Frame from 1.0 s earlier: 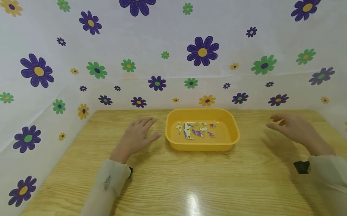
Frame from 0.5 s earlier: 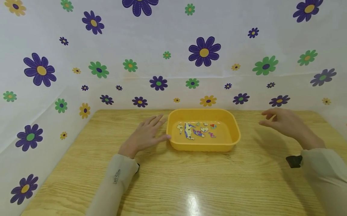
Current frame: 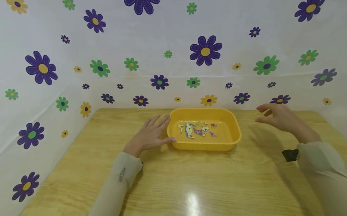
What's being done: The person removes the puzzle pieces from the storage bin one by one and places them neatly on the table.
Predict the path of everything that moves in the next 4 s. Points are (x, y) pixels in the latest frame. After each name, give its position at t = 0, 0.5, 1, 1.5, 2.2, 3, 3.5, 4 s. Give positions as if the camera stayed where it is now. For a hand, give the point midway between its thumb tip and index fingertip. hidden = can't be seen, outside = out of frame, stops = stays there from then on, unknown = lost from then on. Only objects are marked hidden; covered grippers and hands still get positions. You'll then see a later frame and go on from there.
right hand: (254, 115) (242, 113) (232, 114) (224, 117) (212, 124) (212, 133) stops

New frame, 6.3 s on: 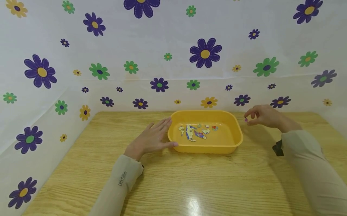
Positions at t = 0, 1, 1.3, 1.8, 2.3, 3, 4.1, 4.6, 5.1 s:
small pink and purple puzzle piece: (246, 120) (248, 128) stops
right hand: (243, 121) (248, 124) (243, 118) (230, 117) (220, 117) (212, 124) (213, 128) stops

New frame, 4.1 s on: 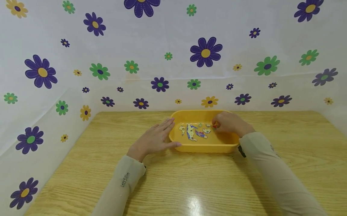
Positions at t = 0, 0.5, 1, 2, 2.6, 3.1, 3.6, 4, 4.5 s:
small red and teal puzzle piece: (215, 127) (215, 128) (214, 127) (226, 117) (241, 117) (250, 120) (255, 125) (256, 127) (257, 128)
right hand: (214, 127) (215, 129) (214, 128) (224, 119) (239, 119) (248, 121) (254, 126) (255, 127) (252, 119)

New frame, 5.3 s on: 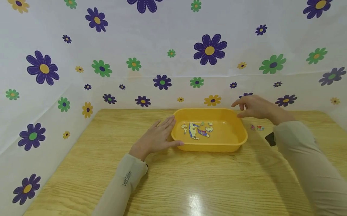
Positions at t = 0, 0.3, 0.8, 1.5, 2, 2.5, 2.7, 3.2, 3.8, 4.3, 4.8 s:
right hand: (233, 112) (227, 113) (219, 115) (213, 121) (213, 122) (215, 116) (216, 116) (209, 114) (206, 122) (204, 126) (204, 126)

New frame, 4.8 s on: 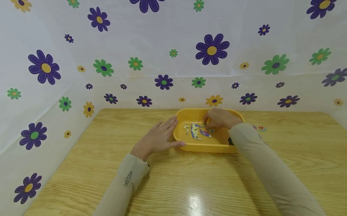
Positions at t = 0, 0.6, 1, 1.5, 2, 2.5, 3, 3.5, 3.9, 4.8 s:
small green puzzle piece: (205, 125) (204, 125) (204, 125) (203, 124) (206, 118) (210, 111) (218, 111) (227, 111) (237, 112) (254, 117)
right hand: (205, 126) (204, 127) (204, 127) (202, 123) (205, 119) (209, 112) (217, 111) (225, 112) (235, 114) (252, 118)

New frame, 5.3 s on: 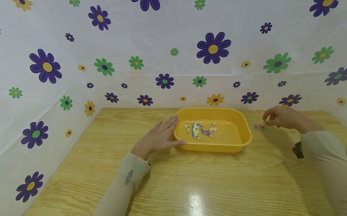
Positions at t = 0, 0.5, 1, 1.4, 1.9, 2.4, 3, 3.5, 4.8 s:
small green puzzle piece: (265, 122) (268, 126) (270, 129) stops

